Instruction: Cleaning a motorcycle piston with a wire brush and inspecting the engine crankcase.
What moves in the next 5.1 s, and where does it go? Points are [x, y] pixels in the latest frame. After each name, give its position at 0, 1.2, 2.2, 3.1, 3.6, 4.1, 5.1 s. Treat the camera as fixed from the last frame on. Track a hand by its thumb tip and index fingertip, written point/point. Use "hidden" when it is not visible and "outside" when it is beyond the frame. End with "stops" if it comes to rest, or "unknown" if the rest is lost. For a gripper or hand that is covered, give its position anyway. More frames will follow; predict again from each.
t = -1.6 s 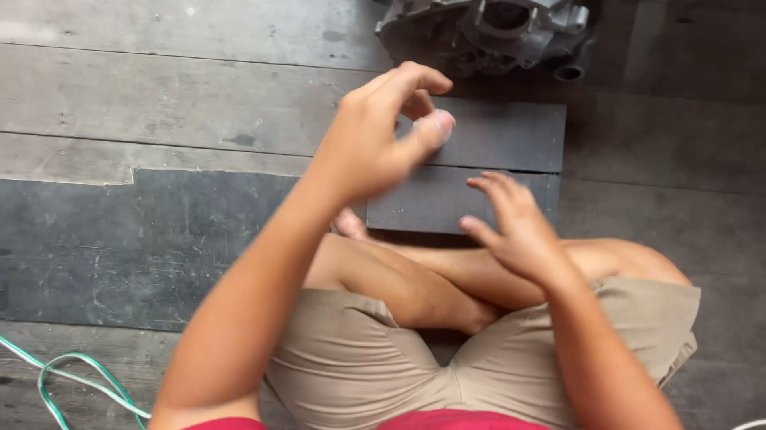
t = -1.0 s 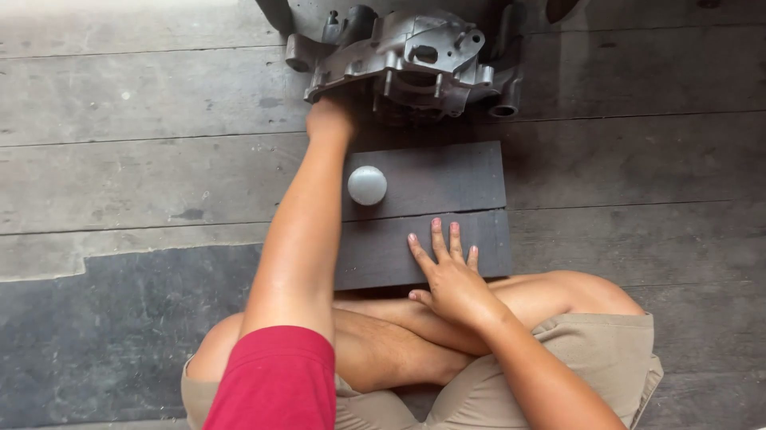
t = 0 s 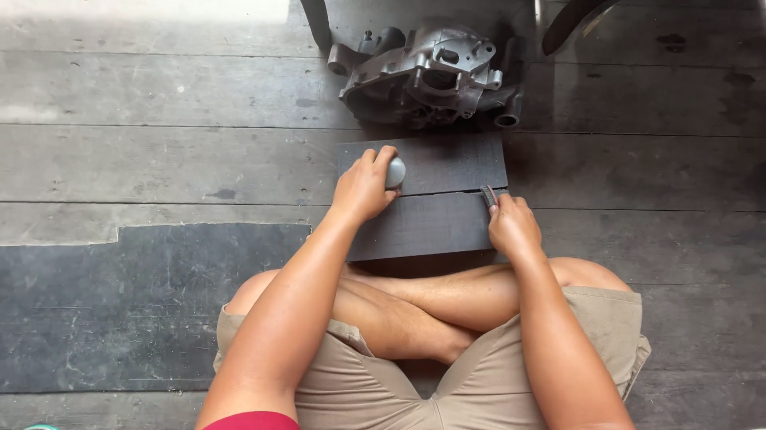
grey metal piston: [393, 173] [396, 224] [396, 224] [396, 224] [413, 226] [400, 239] [398, 248]
red-handled wire brush: [491, 199] [489, 149] [529, 152] [544, 161] [523, 184] [439, 260] [425, 250]
silver engine crankcase: [421, 75] [419, 73] [426, 153] [429, 155] [425, 148] stops
left hand: [395, 194]/[394, 155] [343, 112]/[338, 98] [336, 190]/[338, 180] [366, 206]/[344, 200] [413, 251]/[412, 205] [388, 225]/[409, 200] [385, 232]/[411, 218]
right hand: [495, 209]/[499, 208] [473, 110]/[480, 110] [488, 167]/[496, 172] [520, 169]/[515, 153] [536, 187]/[515, 166] [451, 253]/[449, 242] [437, 251]/[438, 237]

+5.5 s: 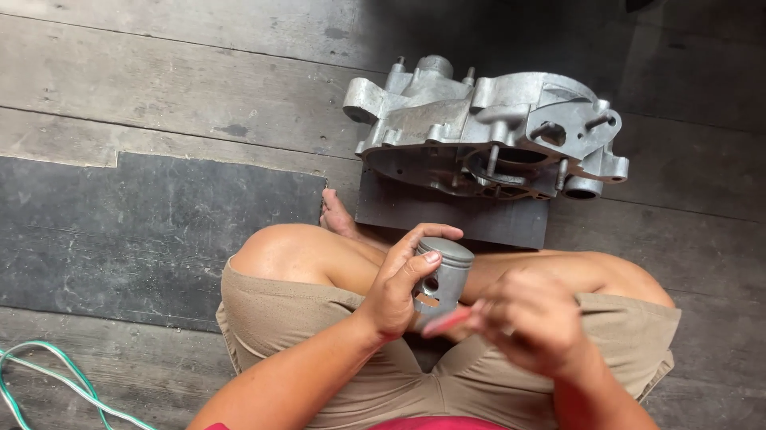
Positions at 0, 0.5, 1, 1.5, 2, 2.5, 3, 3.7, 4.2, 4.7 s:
grey metal piston: [442, 277] [445, 274] [444, 271] [431, 251] [444, 246] [407, 233] [435, 265] stops
red-handled wire brush: [452, 319] [455, 316] [481, 276] [475, 269] [471, 265] [524, 229] [451, 295] [461, 286] [477, 264] [470, 260]
left hand: [432, 258]/[458, 234] [438, 257]/[459, 232] [434, 247]/[458, 226] [447, 248]/[437, 208] [461, 254]/[447, 213] [387, 220]/[399, 177] [412, 225]/[448, 216] [423, 253]/[453, 229] [415, 243]/[441, 228] [412, 234]/[439, 221]
right hand: [473, 304]/[486, 301] [477, 300]/[507, 311] [495, 277]/[502, 274] [498, 275]/[504, 278] [486, 278]/[482, 269] [538, 252]/[543, 233] [479, 284]/[485, 285] [475, 284]/[479, 278] [487, 266]/[487, 264] [482, 262]/[483, 256]

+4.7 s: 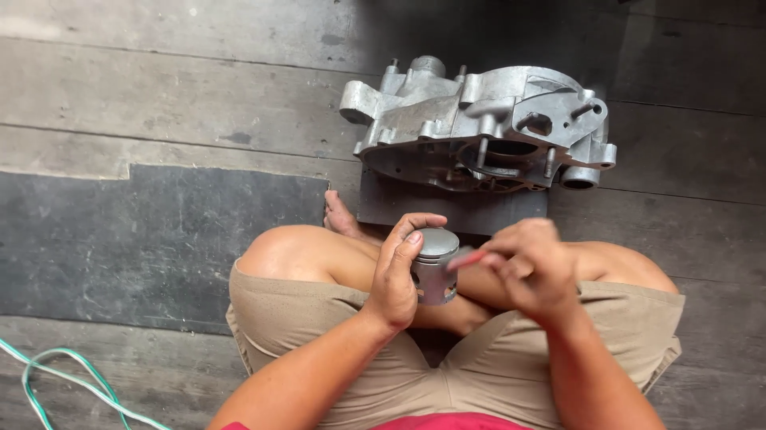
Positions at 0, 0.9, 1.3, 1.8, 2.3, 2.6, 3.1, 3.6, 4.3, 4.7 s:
red-handled wire brush: [469, 258] [482, 251] [445, 299] [480, 257] [470, 260] [479, 255] [477, 258] [473, 256] [469, 268] [459, 298]
left hand: [413, 233]/[439, 222] [421, 233]/[446, 227] [426, 238]/[452, 226] [423, 233]/[445, 222] [422, 234]/[444, 230] [431, 243]/[452, 233] [434, 239]/[463, 239] [436, 229]/[461, 226] [436, 229]/[460, 227] [429, 231]/[452, 230]
right hand: [481, 260]/[481, 254] [489, 262]/[495, 259] [466, 290]/[476, 283] [491, 266]/[494, 255] [476, 271]/[482, 264] [491, 271]/[493, 265] [485, 270]/[487, 262] [485, 260]/[489, 254] [483, 262]/[487, 262] [476, 273]/[480, 273]

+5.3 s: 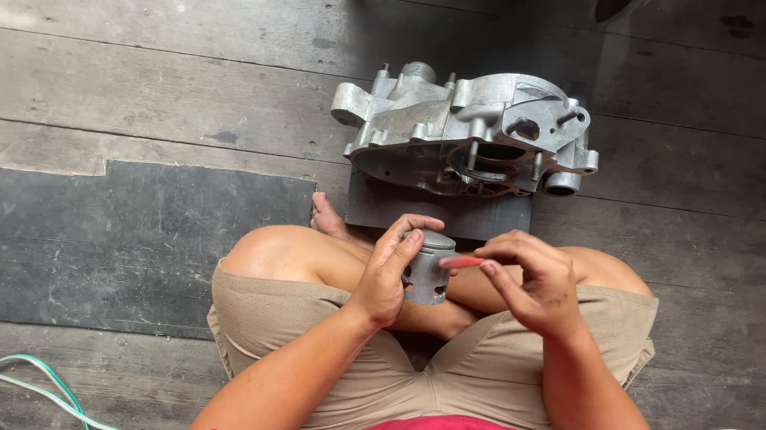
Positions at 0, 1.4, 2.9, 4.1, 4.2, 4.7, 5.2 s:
red-handled wire brush: [464, 262] [472, 244] [471, 257] [473, 274] [486, 258] [457, 286] [487, 246]
left hand: [418, 232]/[441, 226] [412, 228]/[435, 224] [410, 234]/[441, 225] [422, 266]/[450, 229] [424, 266]/[449, 234] [398, 226]/[432, 203] [397, 235]/[434, 206]
right hand: [477, 265]/[473, 264] [480, 253]/[489, 249] [481, 258]/[489, 254] [488, 266]/[495, 252] [494, 262]/[503, 249] [479, 267]/[489, 257] [496, 247]/[507, 239]

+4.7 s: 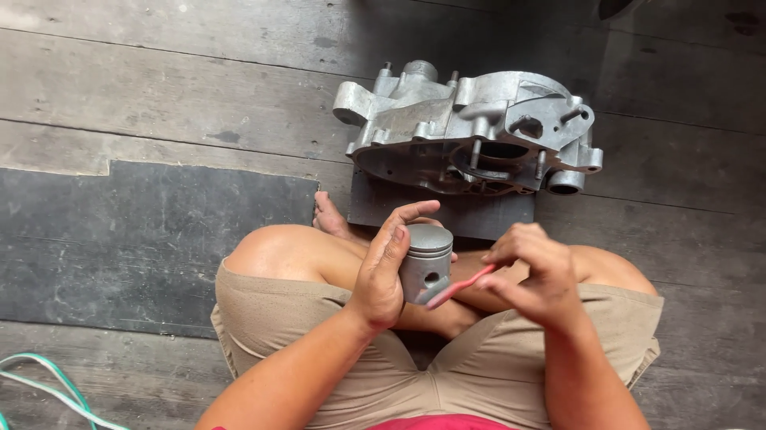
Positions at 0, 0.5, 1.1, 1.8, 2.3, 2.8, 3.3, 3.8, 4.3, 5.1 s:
grey metal piston: [427, 263] [423, 262] [425, 263] [431, 272] [436, 284] [444, 298] [440, 291] [437, 279] [437, 281] [436, 270]
red-handled wire brush: [458, 285] [488, 246] [487, 241] [476, 273] [492, 272] [483, 318] [499, 270] [469, 303] [485, 280] [473, 277]
left hand: [400, 226]/[434, 203] [399, 234]/[436, 206] [393, 229]/[432, 207] [428, 260]/[452, 232] [452, 327]/[465, 243] [445, 335]/[470, 273] [437, 318]/[465, 246] [447, 303]/[462, 249] [448, 288]/[463, 243] [436, 253]/[450, 223]
right hand: [480, 267]/[491, 257] [498, 247]/[508, 239] [493, 246]/[500, 237] [486, 265]/[493, 248] [498, 274]/[501, 253] [496, 300]/[497, 271] [506, 275]/[505, 253] [484, 285]/[489, 262] [493, 277]/[499, 259] [486, 267]/[493, 253]

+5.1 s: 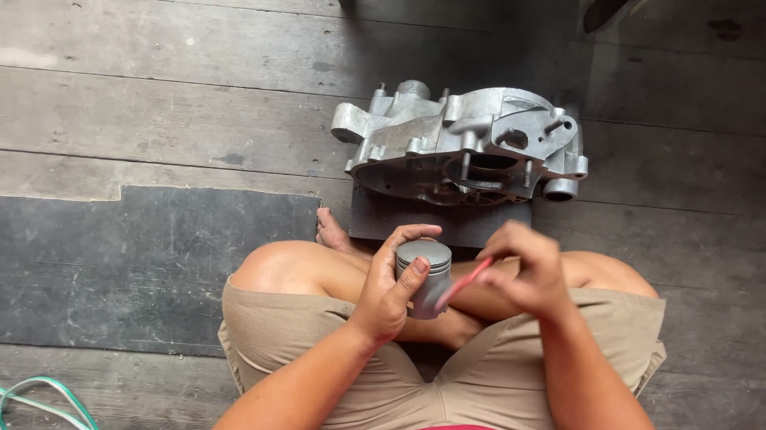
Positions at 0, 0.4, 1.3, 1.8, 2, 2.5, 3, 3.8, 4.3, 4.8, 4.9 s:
grey metal piston: [425, 277] [410, 271] [411, 268] [415, 270] [420, 272] stops
red-handled wire brush: [463, 283] [471, 254] [466, 256] [462, 260] [465, 268] [469, 254] [466, 271] [455, 279] [463, 256] [464, 260] [452, 289]
left hand: [424, 261]/[437, 231] [416, 261]/[422, 226] [417, 255]/[425, 227] [414, 249]/[428, 226] [414, 250]/[431, 226] [420, 251]/[435, 229] [421, 250]/[432, 235] [422, 248]/[432, 236] [411, 242]/[429, 236] [418, 244]/[432, 235] [418, 245]/[433, 236]

